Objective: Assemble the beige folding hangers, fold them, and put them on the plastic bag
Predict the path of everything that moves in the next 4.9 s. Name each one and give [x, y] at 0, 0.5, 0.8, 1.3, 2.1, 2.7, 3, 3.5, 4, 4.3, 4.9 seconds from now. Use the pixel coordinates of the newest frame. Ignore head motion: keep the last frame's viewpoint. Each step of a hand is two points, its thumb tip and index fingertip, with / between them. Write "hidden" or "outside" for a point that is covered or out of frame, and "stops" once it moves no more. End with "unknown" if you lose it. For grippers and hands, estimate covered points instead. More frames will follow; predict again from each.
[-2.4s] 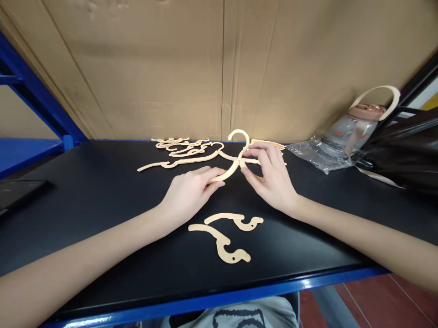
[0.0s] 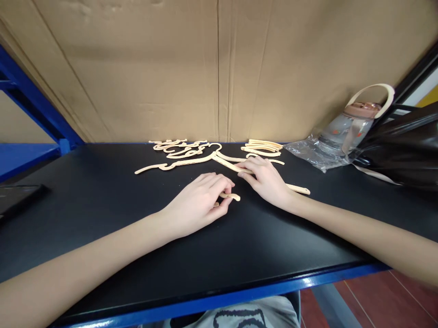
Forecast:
beige folding hanger body with hook: [237, 169] [237, 171] [236, 172] [237, 171] [241, 174] [241, 177] [236, 177] [235, 182] [239, 188] [240, 188] [242, 190]
beige notched hanger end piece: [224, 195] [214, 174] [218, 178] [219, 180] [211, 174] [214, 177] [206, 165] [195, 189] [180, 193] [182, 197] [182, 198]
left hand: [231, 197]/[227, 200] [216, 175]/[216, 176] [222, 178]/[220, 180] [221, 181]/[223, 183] [207, 176]/[216, 166] [220, 175]/[210, 184] [211, 167]/[206, 177] [213, 180]/[212, 188] [203, 186]/[206, 201] [207, 192]/[209, 207] [203, 193]/[209, 208]
right hand: [239, 171]/[234, 170] [239, 173]/[232, 172] [239, 174]/[232, 172] [238, 174]/[232, 174] [239, 177]/[234, 176] [237, 180]/[242, 180] [241, 177]/[240, 181] [232, 185]/[241, 185] [229, 196]/[240, 192] [228, 200]/[242, 193] [227, 201]/[243, 194]

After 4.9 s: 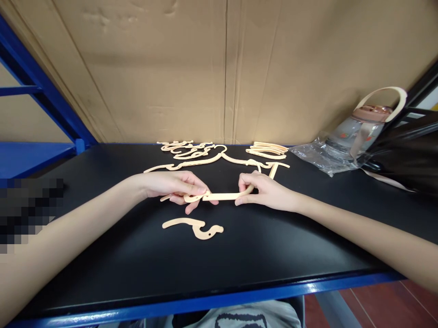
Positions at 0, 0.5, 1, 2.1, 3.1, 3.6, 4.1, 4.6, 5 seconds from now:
beige notched hanger end piece: [188, 198] [193, 191] [193, 194] hidden [191, 196] [201, 186] [211, 186] stops
left hand: [209, 193]/[214, 208] [213, 184]/[194, 204] [214, 187]/[204, 209] unknown
right hand: [232, 202]/[247, 196] [233, 202]/[248, 194] [235, 204]/[248, 194] [234, 203]/[249, 192] [231, 200]/[249, 194] [236, 192]/[248, 190] stops

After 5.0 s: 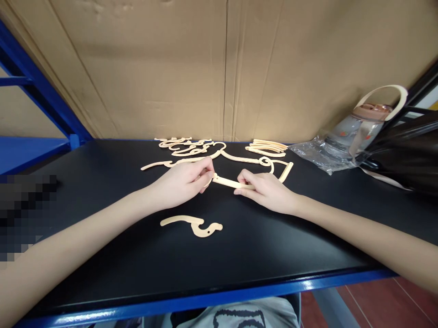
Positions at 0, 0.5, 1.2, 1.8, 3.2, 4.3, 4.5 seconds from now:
beige folding hanger body with hook: [244, 186] [245, 192] [242, 198] [244, 192] [243, 186] [247, 186] [245, 184]
beige notched hanger end piece: [207, 182] [195, 193] [190, 206] [206, 186] hidden [165, 187] [161, 189]
left hand: [213, 174]/[210, 181] [217, 187]/[218, 202] [212, 205]/[218, 219] [223, 191]/[212, 203] [209, 176]/[207, 181] [206, 187]/[204, 191] [199, 190]/[198, 191]
right hand: [234, 191]/[245, 189] [234, 197]/[245, 194] [231, 204]/[241, 200] [232, 197]/[242, 193] [232, 190]/[236, 190] [231, 193]/[235, 189] [233, 189]/[236, 187]

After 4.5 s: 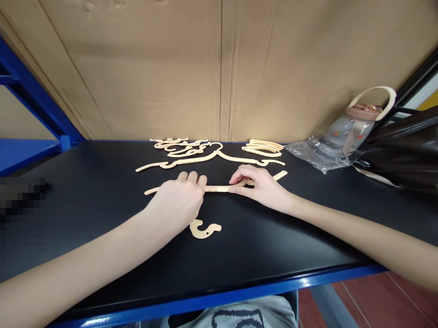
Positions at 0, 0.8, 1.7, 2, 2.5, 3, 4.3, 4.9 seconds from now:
beige folding hanger body with hook: [241, 184] [226, 176] [226, 174] [225, 174] [226, 175] [224, 175] [204, 180] [195, 186]
beige notched hanger end piece: [156, 190] [147, 197] [149, 199] [147, 198] [148, 198] [147, 198] [112, 209] [116, 197]
beige notched hanger end piece: [194, 224] [194, 224] [196, 223] [197, 221] [203, 223] [215, 212] [236, 181] [270, 161]
left hand: [196, 191]/[195, 193] [201, 189]/[196, 186] [221, 189]/[231, 186] [219, 187]/[229, 183] [224, 179]/[228, 173] [218, 187]/[228, 180] [226, 194]/[229, 190] [225, 195]/[226, 190]
right hand: [230, 190]/[232, 188] [236, 184]/[234, 186] [222, 243]/[206, 226] [222, 229]/[213, 219] [220, 240]/[204, 228] [227, 216]/[221, 218] [244, 176]/[245, 176] [262, 155]/[252, 166]

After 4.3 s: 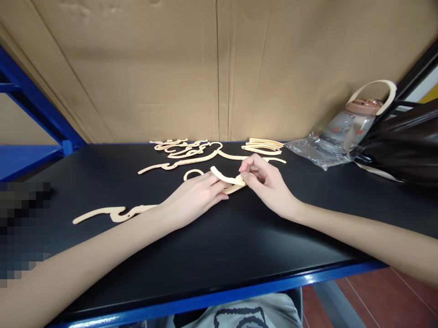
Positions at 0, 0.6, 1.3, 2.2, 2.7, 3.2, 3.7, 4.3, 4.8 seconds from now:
beige folding hanger body with hook: [204, 180] [196, 187] [197, 185] [187, 181] [185, 182] [182, 181] [178, 185] [177, 186] [174, 188]
beige notched hanger end piece: [114, 211] [118, 200] [111, 206] [102, 204] [97, 202] [103, 189] [100, 188] [103, 184] [103, 177]
beige notched hanger end piece: [236, 180] [270, 160] [247, 176] [246, 175] [247, 180] [242, 188] [241, 183] [248, 182] [245, 184]
left hand: [227, 194]/[230, 189] [226, 195]/[227, 189] [221, 192]/[224, 193] [219, 194]/[212, 194] [223, 195]/[216, 194] [225, 196]/[223, 196] [224, 194]/[225, 191] [224, 192]/[226, 190] [223, 190]/[223, 189]
right hand: [244, 175]/[245, 175] [261, 153]/[251, 165] [233, 173]/[249, 188] [235, 176]/[240, 182] [233, 183]/[239, 187] [230, 195]/[234, 196] [230, 188]/[231, 189] [236, 183]/[234, 178] [234, 181]/[234, 180]

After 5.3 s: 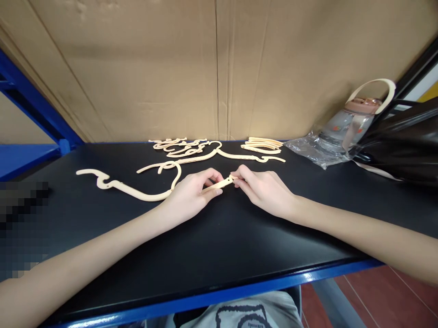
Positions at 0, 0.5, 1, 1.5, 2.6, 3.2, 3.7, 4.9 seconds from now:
beige notched hanger end piece: [101, 177] [91, 185] [100, 178] [108, 172] [77, 196] [94, 182] [95, 182] [76, 202]
beige notched hanger end piece: [238, 179] [250, 189] [250, 184] [246, 185] [282, 190] [242, 179] [245, 181] [235, 179]
left hand: [222, 189]/[222, 187] [223, 190]/[225, 189] [222, 191]/[224, 190] [224, 191]/[224, 190] [217, 180]/[218, 179] [220, 182]/[219, 181] [220, 186]/[221, 185] [218, 188]/[223, 186]
right hand: [237, 180]/[238, 183] [235, 190]/[241, 187] [238, 183]/[240, 186] [237, 182]/[237, 185] [229, 206]/[239, 205] [235, 179]/[235, 180] [235, 181]/[236, 182] [241, 179]/[241, 186]

